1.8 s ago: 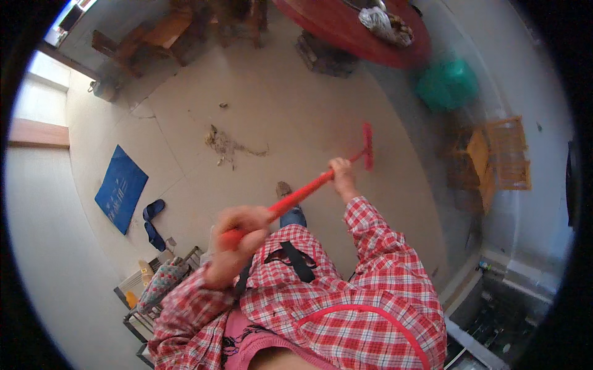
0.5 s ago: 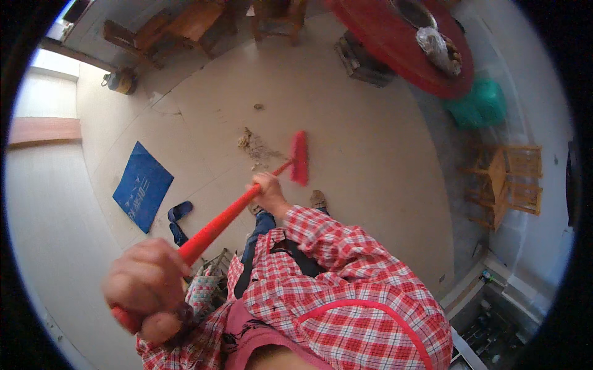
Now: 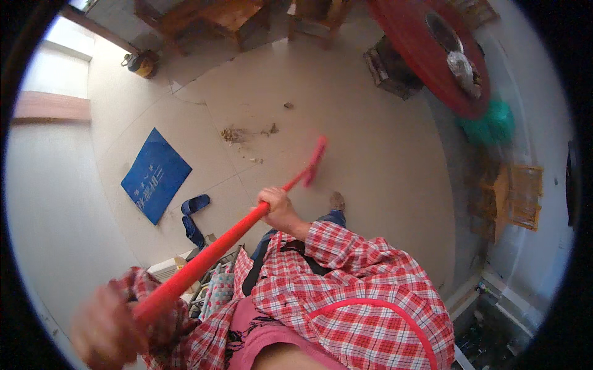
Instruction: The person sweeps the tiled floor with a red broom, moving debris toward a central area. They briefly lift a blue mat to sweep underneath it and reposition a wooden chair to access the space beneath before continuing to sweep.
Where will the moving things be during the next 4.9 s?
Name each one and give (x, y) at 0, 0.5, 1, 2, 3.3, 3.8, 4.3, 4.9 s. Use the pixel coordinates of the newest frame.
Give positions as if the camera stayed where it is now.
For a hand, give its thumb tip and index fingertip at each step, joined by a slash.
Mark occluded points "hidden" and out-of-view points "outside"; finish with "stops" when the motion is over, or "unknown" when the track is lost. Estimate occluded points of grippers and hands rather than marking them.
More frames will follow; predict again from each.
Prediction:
red broom: (259, 212) (221, 172) (273, 104) (161, 135) outside outside (304, 27) (227, 12)
pile of dirt and debris: (236, 136) (232, 123) (175, 111) stops
left hand: outside/(131, 369) (129, 340)/(113, 321) (174, 112)/(156, 122) (55, 182)/(49, 181) outside outside outside outside/(143, 2)
right hand: (252, 206)/(261, 203) (213, 179)/(226, 176) (279, 132)/(282, 126) (187, 154)/(192, 150) (314, 28)/(322, 28) (248, 23)/(257, 24) (306, 66)/(312, 63) (237, 42)/(243, 40)

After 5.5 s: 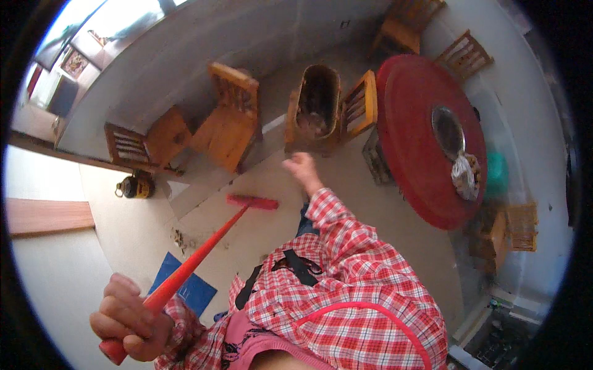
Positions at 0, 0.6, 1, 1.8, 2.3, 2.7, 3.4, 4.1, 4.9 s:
red broom: (204, 250) (269, 109) (278, 86) (260, 28) (257, 30) (254, 67) (338, 53) (363, 2) (338, 47)
woven basket: (317, 105) (310, 101) (380, 43) (435, 85) stops
wooden chair: (340, 127) (340, 127) (340, 127) (332, 132) (330, 135) (331, 144) (365, 219) (368, 236) (368, 236)
left hand: (133, 346)/(142, 333) (198, 73)/(187, 113) (217, 52)/(203, 76) (252, 19)/(235, 28) (259, 24)/(253, 39) (238, 51)/(228, 69) (328, 21)/(296, 38) outside (332, 38)/(334, 30)
right hand: (282, 168)/(293, 157) (320, 122)/(318, 120) (398, 60)/(389, 60) (368, 131)/(372, 134) (364, 130)/(368, 132) (362, 154)/(364, 152) (413, 235)/(416, 225) (393, 177)/(399, 169) (341, 53)/(344, 54)

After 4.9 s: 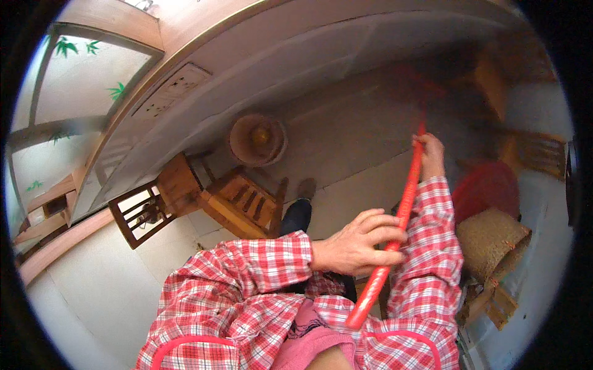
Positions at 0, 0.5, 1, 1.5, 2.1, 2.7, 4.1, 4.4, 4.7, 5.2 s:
red broom: (412, 180) (414, 216) (372, 233) (371, 226) (344, 175) (403, 218) (426, 193) (410, 223) (385, 241) (368, 262)
pink flower pot: (258, 140) (258, 140) (256, 139) (256, 140) (258, 138) (250, 148) (380, 102) stops
round yellow object: (261, 136) (261, 136) hidden hidden (251, 133) (233, 156) (303, 130) (290, 134) (290, 133) (254, 147)
left hand: (380, 268)/(394, 260) (257, 155)/(253, 152) (266, 137)/(260, 132) (266, 140)/(260, 134) (248, 137)/(238, 131) (231, 156)/(225, 161) (299, 128)/(297, 127) (284, 132)/(283, 133) (282, 137)/(285, 133) (245, 155)/(249, 146)
right hand: (419, 138)/(423, 134) (407, 255)/(409, 248) (347, 284)/(353, 277) (362, 274)/(368, 265) (355, 209)/(355, 191) (404, 250)/(408, 241) (423, 190)/(428, 185) (401, 234)/(412, 225) (369, 282)/(382, 271) (351, 309)/(363, 298)

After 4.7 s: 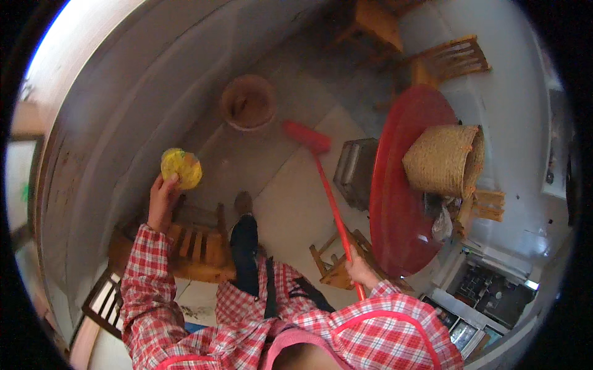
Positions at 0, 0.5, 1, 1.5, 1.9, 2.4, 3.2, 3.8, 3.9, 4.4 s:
red broom: (337, 217) (334, 245) (308, 272) (300, 237) (262, 217) (287, 216) (316, 268) (290, 266) (284, 260) (320, 250)
wooden chair: (196, 250) (196, 250) (202, 238) (212, 251) (220, 265) (215, 274) (222, 234) (217, 219) (198, 210) (154, 211)
round yellow object: (181, 168) (153, 206) (184, 173) (207, 206) (242, 272) (217, 303) (231, 192) (219, 169) (183, 155) (121, 183)
left hand: (172, 177)/(176, 171) (147, 217)/(148, 205) (182, 181)/(174, 177) (207, 216)/(192, 206) (243, 281)/(225, 276) (223, 310)/(208, 307) (233, 200)/(218, 192) (212, 174)/(196, 170) (181, 163)/(170, 160) (120, 198)/(126, 189)
right hand: (347, 263)/(352, 246) (348, 296)/(352, 279) (326, 318)/(330, 301) (327, 276)/(325, 256) (289, 241)/(280, 224) (317, 239)/(309, 222) (339, 310)/(340, 295) (322, 310)/(320, 293) (317, 305)/(315, 287) (328, 296)/(332, 280)

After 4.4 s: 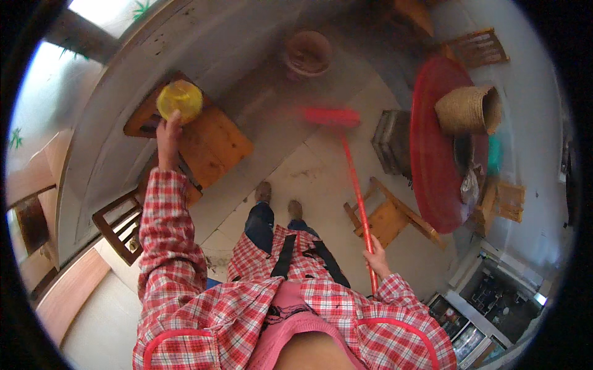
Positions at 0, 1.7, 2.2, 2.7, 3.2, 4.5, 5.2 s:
red broom: (360, 205) (287, 285) (172, 296) (93, 279) (57, 238) hidden hidden
round yellow object: (180, 102) (239, 366) (191, 369) (146, 360) (51, 297) hidden hidden
left hand: (177, 112)/(181, 111) outside/(239, 365) outside/(191, 369) (150, 365)/(150, 362) (54, 305)/(54, 300) unknown
right hand: (365, 254)/(369, 238) (317, 292)/(319, 284) (202, 301)/(201, 293) (109, 285)/(111, 281) (65, 247)/(67, 247) unknown

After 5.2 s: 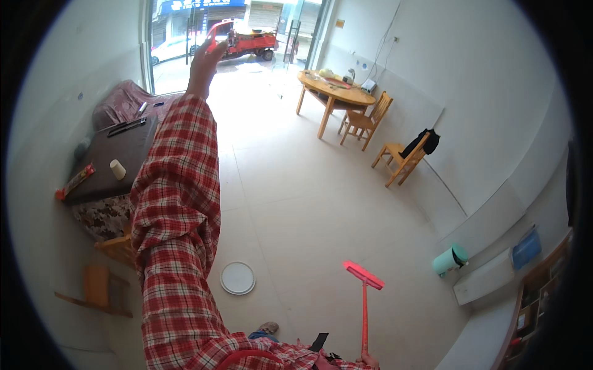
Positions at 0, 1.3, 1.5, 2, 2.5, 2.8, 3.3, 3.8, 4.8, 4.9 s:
red broom: (365, 324) outside hidden hidden hidden hidden hidden hidden hidden hidden
left hand: (217, 62)/(212, 62) outside outside unknown
right hand: (367, 355)/(362, 359) outside outside unknown

